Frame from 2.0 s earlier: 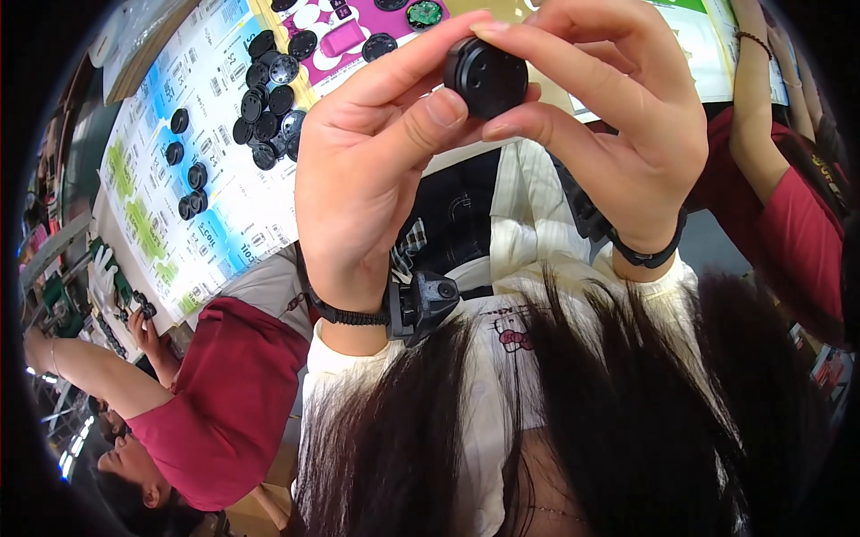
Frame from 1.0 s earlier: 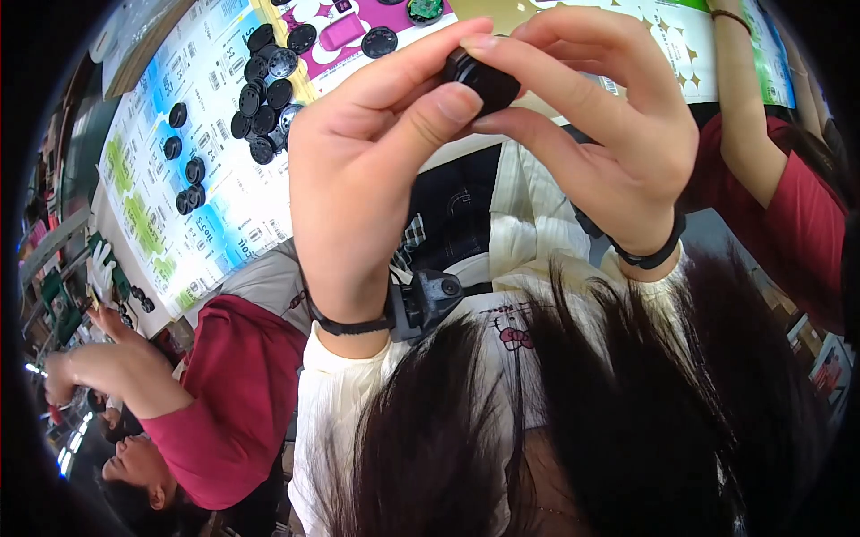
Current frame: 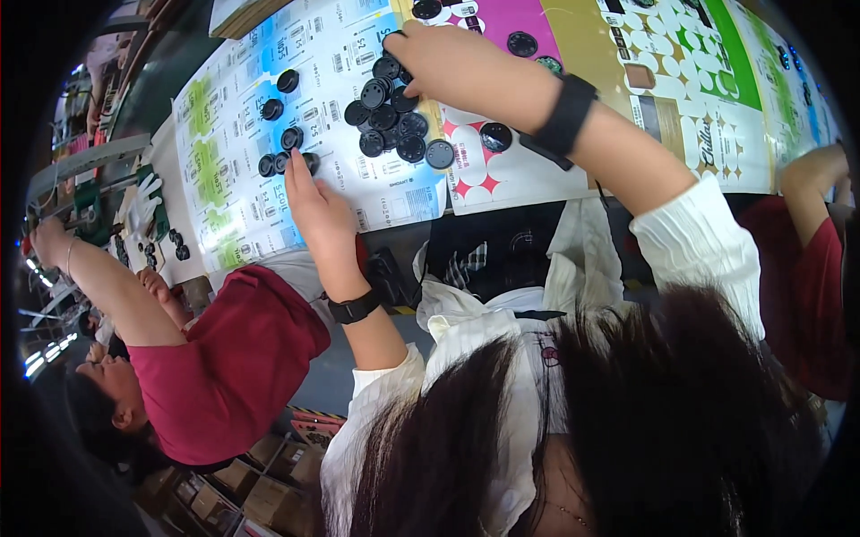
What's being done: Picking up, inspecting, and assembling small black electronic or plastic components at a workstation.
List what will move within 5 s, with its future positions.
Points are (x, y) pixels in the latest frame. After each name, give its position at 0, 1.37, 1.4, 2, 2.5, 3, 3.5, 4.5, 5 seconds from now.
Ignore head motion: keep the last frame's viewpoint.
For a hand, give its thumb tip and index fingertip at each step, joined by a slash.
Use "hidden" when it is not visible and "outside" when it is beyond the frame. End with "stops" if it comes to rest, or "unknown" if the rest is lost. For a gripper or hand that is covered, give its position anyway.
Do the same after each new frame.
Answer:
black round cap: hidden (671, 109) (670, 109) (675, 137) (682, 155) (672, 176) (661, 178) (604, 170) (315, 87)
black round housing with circuit board: (548, 67) (559, 56) (565, 60) (629, 128) (636, 154) (637, 151) (644, 157) (600, 160) (314, 90)
left hand: (321, 175)/(308, 148) (554, 61)/(545, 41) (562, 62)/(554, 40) (629, 124)/(625, 101) (607, 128)/(611, 95) (595, 140)/(595, 91) (586, 147)/(590, 96) (577, 156)/(588, 133) (310, 95)/(305, 79)
right hand: (413, 75)/(401, 50) (657, 117)/(646, 88) (658, 118)/(644, 87) (660, 134)/(661, 103) (634, 164)/(656, 100) (644, 198)/(655, 116) (636, 210)/(652, 134) (593, 173)/(586, 129) (473, 58)/(463, 36)

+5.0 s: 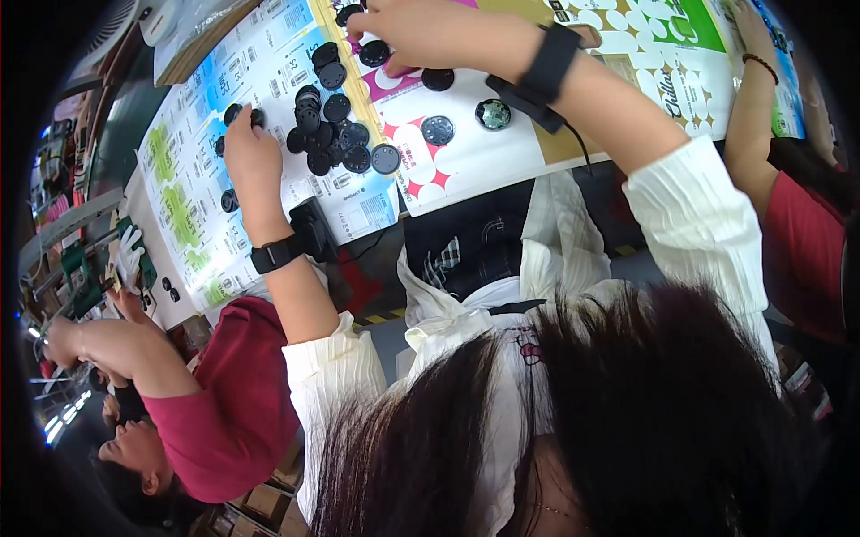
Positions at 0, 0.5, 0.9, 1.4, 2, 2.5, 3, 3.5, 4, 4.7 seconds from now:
black round cap: (254, 118) (254, 141) stops
black round housing with circuit board: (254, 121) (256, 144) stops
black round cap: (375, 54) (448, 56) (563, 80) (582, 129) (599, 156) (604, 156) (556, 145) (281, 81) (259, 109) (259, 109)
black round housing with circuit board: (493, 114) (493, 114) (479, 96) (534, 106) (562, 130) (571, 134) (549, 129) (281, 83) (260, 112) (260, 112)
black round cap: (438, 78) (438, 78) (438, 78) (438, 78) (438, 78) (438, 78) (438, 78) (438, 78) (485, 79) (589, 94)
black round housing with circuit board: (507, 83) (507, 83) (507, 83) (507, 83) (507, 83) (507, 83) (507, 83) (507, 83) (507, 83) (525, 82)
left hand: (254, 125)/(247, 111) (489, 112)/(468, 96) (488, 99)/(490, 75) (532, 104)/(535, 70) (497, 128)/(512, 69) (540, 143)/(539, 76) (529, 136)/(530, 96) (287, 83)/(291, 58) (386, 71)/(371, 43) (526, 86)/(527, 57)
right hand: (401, 53)/(387, 34) outside (575, 79)/(556, 35) (583, 124)/(568, 77) (572, 182)/(583, 90) (581, 189)/(586, 91) (544, 138)/(540, 80) (443, 76)/(442, 55) (463, 28)/(466, 20) (622, 105)/(621, 67)

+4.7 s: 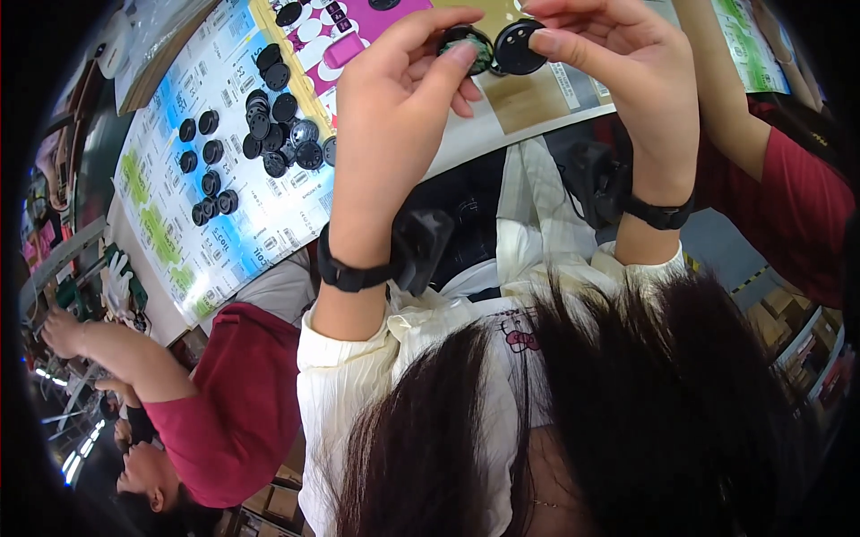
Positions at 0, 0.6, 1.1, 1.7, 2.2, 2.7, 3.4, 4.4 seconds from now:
black round cap: (520, 47) (498, 72) (511, 108) (509, 118) (491, 118) (457, 124) (215, 152) hidden
black round housing with circuit board: (465, 51) (456, 66) (472, 89) (476, 105) (467, 99) (458, 110) (217, 156) hidden
black round cap: (383, 1) (383, 1) (383, 1) (383, 1) (383, 1) (383, 1) (383, 1) (582, 32)
black round housing with circuit board: (483, 64) (483, 64) (483, 64) (483, 64) (483, 64) (483, 64) (483, 64) (487, 27)
left hand: (465, 55)/(466, 24) (449, 85)/(450, 32) (404, 111)/(438, 43) (459, 131)/(479, 52) (468, 128)/(476, 66) (461, 120)/(465, 90) (225, 176)/(207, 156) (494, 37)/(496, 10)
right hand: (569, 56)/(561, 13) (504, 113)/(508, 24) (512, 150)/(478, 42) (505, 146)/(479, 52) (507, 134)/(475, 54) (481, 146)/(449, 85) outside (594, 36)/(585, 9)

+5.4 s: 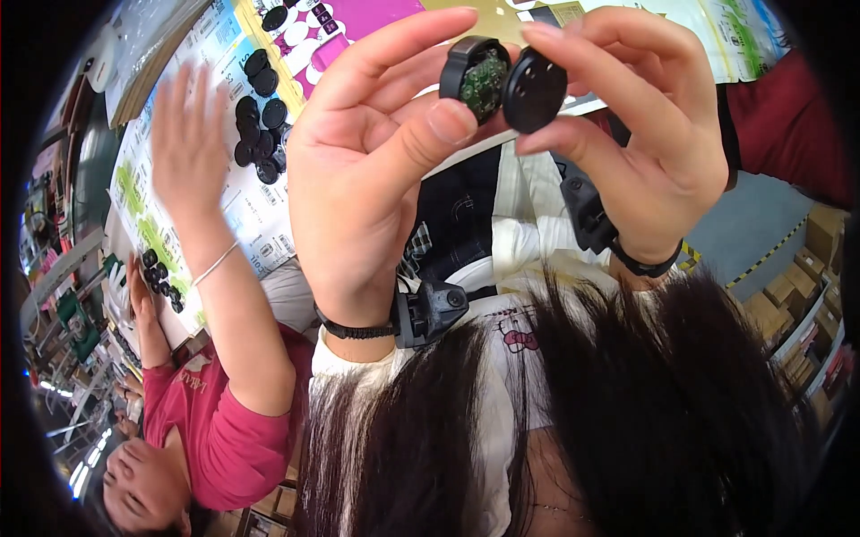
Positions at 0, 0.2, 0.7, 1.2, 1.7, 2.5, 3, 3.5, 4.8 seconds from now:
black round cap: (533, 90) (515, 100) (515, 109) (484, 90) (271, 115) (233, 178) stops
black round housing with circuit board: (477, 79) (478, 87) (482, 96) (481, 81) (276, 117) (235, 180) stops
black round cap: (389, 113) (389, 113) (389, 113) (389, 113) (389, 113) (400, 105) (500, 53) (563, 49) (527, 137)
black round housing with circuit board: hidden hidden hidden outside outside outside outside (502, 49) (488, 117)
left hand: (417, 96)/(428, 27) (426, 121)/(453, 27) (476, 126)/(489, 41) (467, 98)/(476, 64) (290, 108)/(293, 82) (282, 166)/(258, 149) outside (517, 49)/outside (483, 144)/(468, 34)
right hand: (567, 119)/(556, 35) (558, 124)/(548, 44) (548, 132)/(542, 52) (495, 114)/(477, 52) outside (398, 125)/(371, 96) (517, 59)/(513, 40) (582, 53)/outside (538, 184)/(525, 60)

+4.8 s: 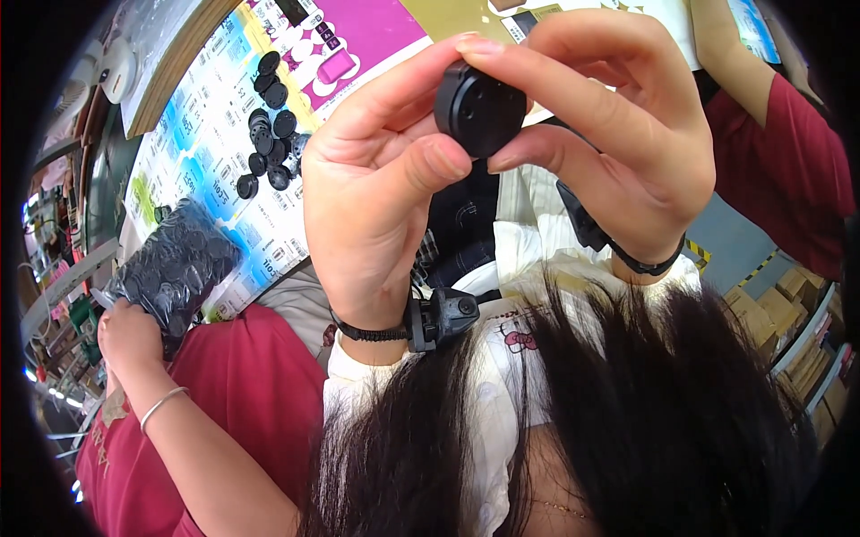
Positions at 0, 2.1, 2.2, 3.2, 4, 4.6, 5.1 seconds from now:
black round cap: (489, 114) (251, 177) (246, 179) (224, 195) stops
black round housing with circuit board: (454, 101) (249, 181) (244, 183) (225, 197) stops
black round cap: hidden hidden hidden (303, 29) (459, 33) (486, 50) (518, 37)
black round housing with circuit board: hidden hidden hidden (179, 179) (400, 75) (404, 62) (433, 57)
left hand: (456, 128)/(446, 40) (259, 180)/(236, 166) (273, 180)/(249, 162) (183, 175)/(173, 183) (451, 45)/(437, 27) (448, 58)/(433, 15) (424, 57)/(411, 25)
right hand: (516, 165)/(489, 54) (268, 147)/(245, 144) (264, 150)/(242, 149) (312, 39)/(299, 22) (479, 55)/(473, 27) (519, 66)/(481, 16) (508, 74)/(510, 6)

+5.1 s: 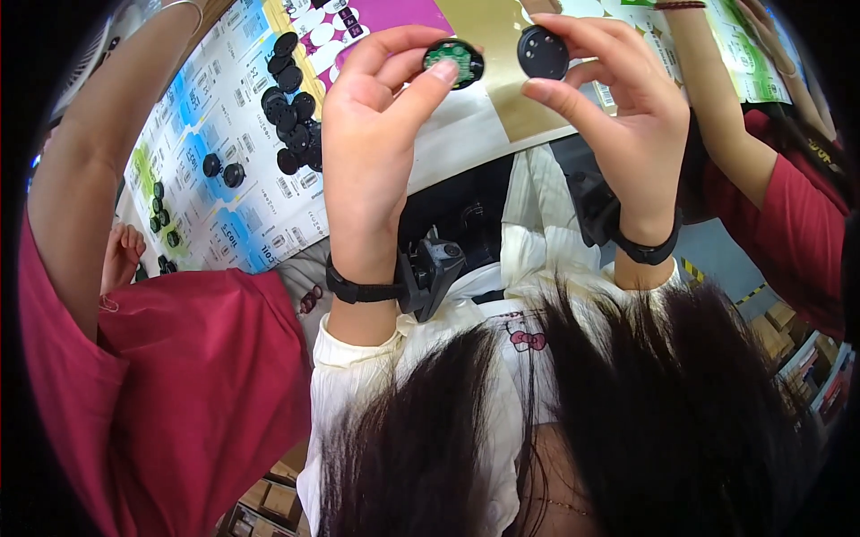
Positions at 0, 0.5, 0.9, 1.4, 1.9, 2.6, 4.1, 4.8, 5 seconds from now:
black round cap: (543, 54) (517, 75) (529, 71) (528, 87) (525, 92) (451, 74) hidden (229, 196) (229, 196)
black round housing with circuit board: (453, 64) (484, 81) (495, 48) (497, 75) (497, 81) (449, 66) hidden (231, 199) (231, 199)
black round housing with circuit board: hidden hidden hidden hidden hidden outside hidden (402, 9) outside
left hand: (443, 64)/(434, 28) (484, 90)/(480, 43) (478, 72)/(487, 27) (473, 82)/(495, 39) (474, 78)/(490, 41) (464, 93)/(475, 70) (254, 133)/(228, 113) (404, 10)/outside (411, 4)/outside
right hand: (528, 91)/(538, 20) (522, 111)/(511, 44) (510, 102)/(510, 30) (511, 139)/(492, 56) (511, 143)/(495, 53) (478, 105)/(449, 66) (301, 38)/(294, 32) outside outside

